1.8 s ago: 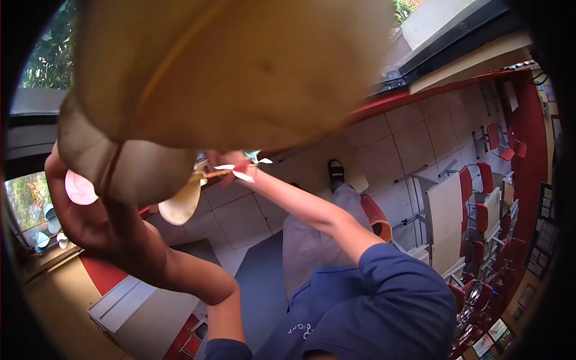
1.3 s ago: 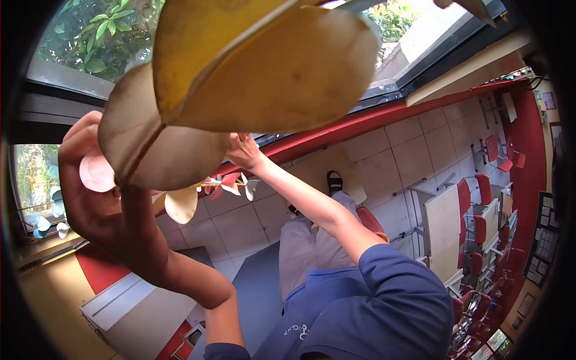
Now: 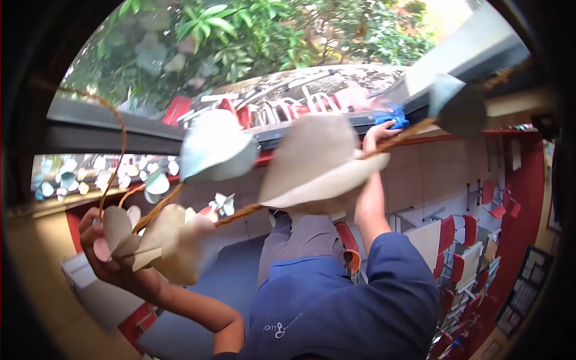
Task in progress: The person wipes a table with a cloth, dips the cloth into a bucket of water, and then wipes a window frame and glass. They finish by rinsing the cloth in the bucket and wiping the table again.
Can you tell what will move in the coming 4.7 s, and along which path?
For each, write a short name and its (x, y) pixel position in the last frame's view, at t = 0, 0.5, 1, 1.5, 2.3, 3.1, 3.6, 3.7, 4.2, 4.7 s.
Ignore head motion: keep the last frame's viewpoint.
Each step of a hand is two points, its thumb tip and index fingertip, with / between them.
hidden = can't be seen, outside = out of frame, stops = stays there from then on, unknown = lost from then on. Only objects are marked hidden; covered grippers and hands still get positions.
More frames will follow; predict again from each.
blue cloth: (391, 118) (253, 144) (317, 129) (384, 119) (448, 93) (517, 63) (416, 8) outside (157, 73) (95, 140)
bunch of paper heart garlands: (153, 236) (136, 220) (116, 232) (110, 216) (95, 204) (57, 240) hidden hidden (34, 280) (39, 239)
left hand: (104, 238)/(106, 222) (122, 226)/(104, 213) (101, 224)/(77, 216) (82, 232)/(67, 214) (55, 240)/(43, 209) (38, 250)/(27, 261) unknown
right hand: (395, 121)/(403, 126) (273, 150)/(277, 151) (231, 173)/(228, 176) (392, 116)/(393, 119) (454, 91)/(458, 103) (533, 71)/(531, 79) (466, 22)/(484, 24) outside/(437, 1) (94, 144)/(69, 131) (112, 155)/(87, 140)

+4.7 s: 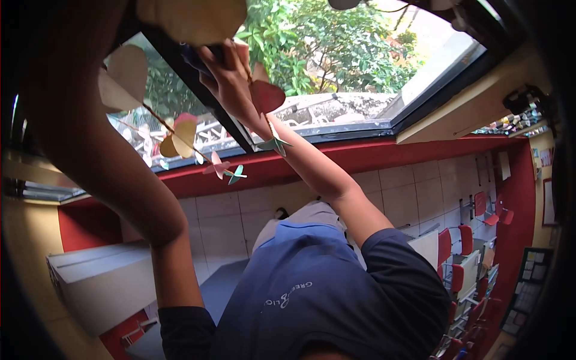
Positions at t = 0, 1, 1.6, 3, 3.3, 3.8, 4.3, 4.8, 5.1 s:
blue cloth: (198, 57) (267, 141) (385, 127) (369, 130) (337, 115) (203, 31) (332, 21) (472, 60) (452, 47)
bunch of paper heart garlands: (167, 40) (162, 73) (267, 95) (278, 110) (267, 93) outside hidden hidden hidden
right hand: (203, 78)/(195, 51) (276, 151)/(268, 144) (383, 135)/(385, 126) (373, 127)/(379, 131) (340, 113)/(346, 116) (202, 59)/(193, 32) (311, 20)/outside (470, 58)/(482, 61) (447, 41)/(462, 40)

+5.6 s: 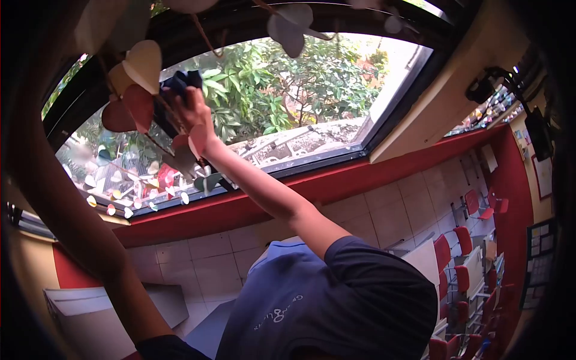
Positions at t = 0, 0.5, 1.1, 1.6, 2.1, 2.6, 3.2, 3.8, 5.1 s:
blue cloth: (181, 85) (272, 74) (418, 79) (276, 89) (226, 114) (404, 100) (376, 113) (239, 159) (393, 116)
bunch of paper heart garlands: (112, 31) (113, 42) outside (126, 2) (114, 19) (217, 30) (236, 132) (281, 182) (286, 161)
right hand: (177, 113)/(168, 92) (259, 88)/(264, 68) (411, 78)/(424, 78) (268, 100)/(269, 87) (231, 126)/(224, 114) (398, 103)/(406, 94) (366, 110)/(384, 112) (227, 169)/(235, 153) (385, 121)/(394, 112)

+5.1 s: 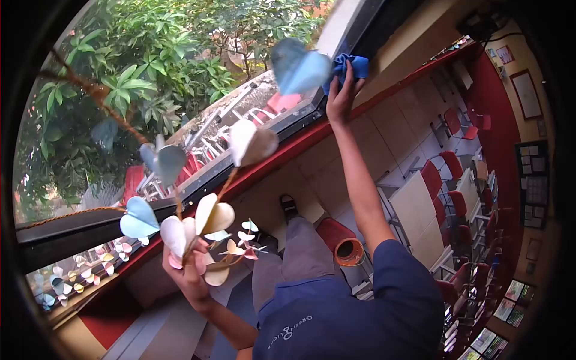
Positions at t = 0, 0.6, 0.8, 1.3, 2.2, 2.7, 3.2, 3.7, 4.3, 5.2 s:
blue cloth: (348, 69) (317, 106) (311, 114) (220, 174) outside outside (49, 237) (109, 228) (69, 235) (186, 211)
bunch of paper heart garlands: (191, 229) (164, 245) (151, 247) (129, 254) (129, 267) (135, 286) (198, 272) (204, 263) (206, 248) (244, 215)
left hand: (191, 250)/(188, 233) (158, 269)/(143, 249) (148, 260)/(135, 249) (123, 272)/(112, 259) (109, 304)/(104, 297) (118, 324)/(112, 316) (172, 349)/(153, 339) (174, 345)/(155, 337) (172, 344)/(149, 336) (195, 294)/(174, 284)
right hand: (336, 78)/(348, 63) (340, 75)/(349, 62) (311, 115)/(318, 106) (223, 166)/(231, 161) outside outside (73, 236)/(44, 239) (123, 229)/(109, 239) (88, 235)/(65, 247) (200, 214)/(185, 213)

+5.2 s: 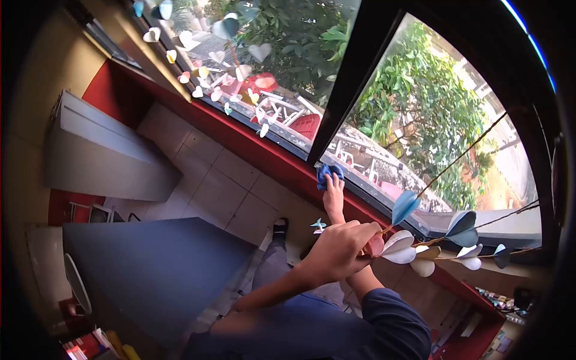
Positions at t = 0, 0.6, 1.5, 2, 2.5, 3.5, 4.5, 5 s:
blue cloth: (328, 175) (361, 298) (356, 260) (371, 246) (374, 255) (374, 314) (345, 356) outside
bunch of paper heart garlands: (400, 247) (396, 247) (394, 222) (419, 195) (433, 290) stops
left hand: (374, 254)/(376, 232) (380, 262)/(387, 248) (389, 252)/(386, 243) (331, 227)/(329, 215) (253, 296)/(253, 295) (388, 239)/(388, 241) (408, 301)/(404, 302) (417, 317)/(412, 320)
right hand: (330, 190)/(327, 175) (359, 298)/(365, 292) (361, 246)/(350, 250) (384, 238)/(376, 230) (389, 246)/(378, 243) (381, 316)/(382, 313) outside/(345, 359) outside

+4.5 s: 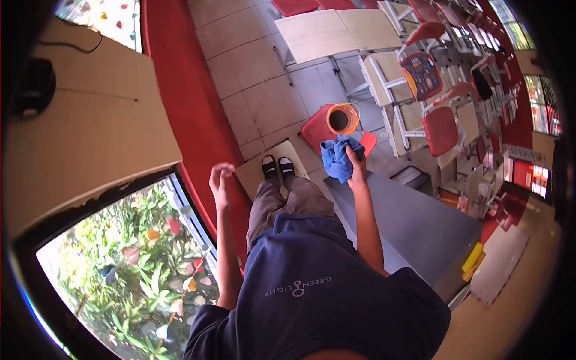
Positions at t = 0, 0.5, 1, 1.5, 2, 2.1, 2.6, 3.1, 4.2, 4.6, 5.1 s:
blue cloth: (340, 157) (366, 180) (347, 145) (352, 87) (368, 90) (379, 89) (400, 85) (383, 68) (267, 23) (237, 26) (251, 16)
left hand: (223, 170)/(228, 167) (221, 143)/(230, 139) (188, 138)/(198, 133) (204, 109)/(207, 104) (280, 83)/(280, 82) (290, 78)/(290, 76) (324, 71)/(322, 65) (291, 64)/(294, 59) (233, 49)/(232, 48) (260, 48)/(256, 49) (324, 37)/(319, 40)
right hand: (349, 148)/(345, 141) (377, 173)/(377, 166) (356, 138)/(355, 126) (366, 80)/(348, 74) (376, 83)/(365, 77) (389, 83)/(377, 76) (409, 80)/(401, 74) (393, 63)/(386, 57) (268, 14)/(261, 17) (231, 20)/(225, 28) (242, 10)/(240, 23)

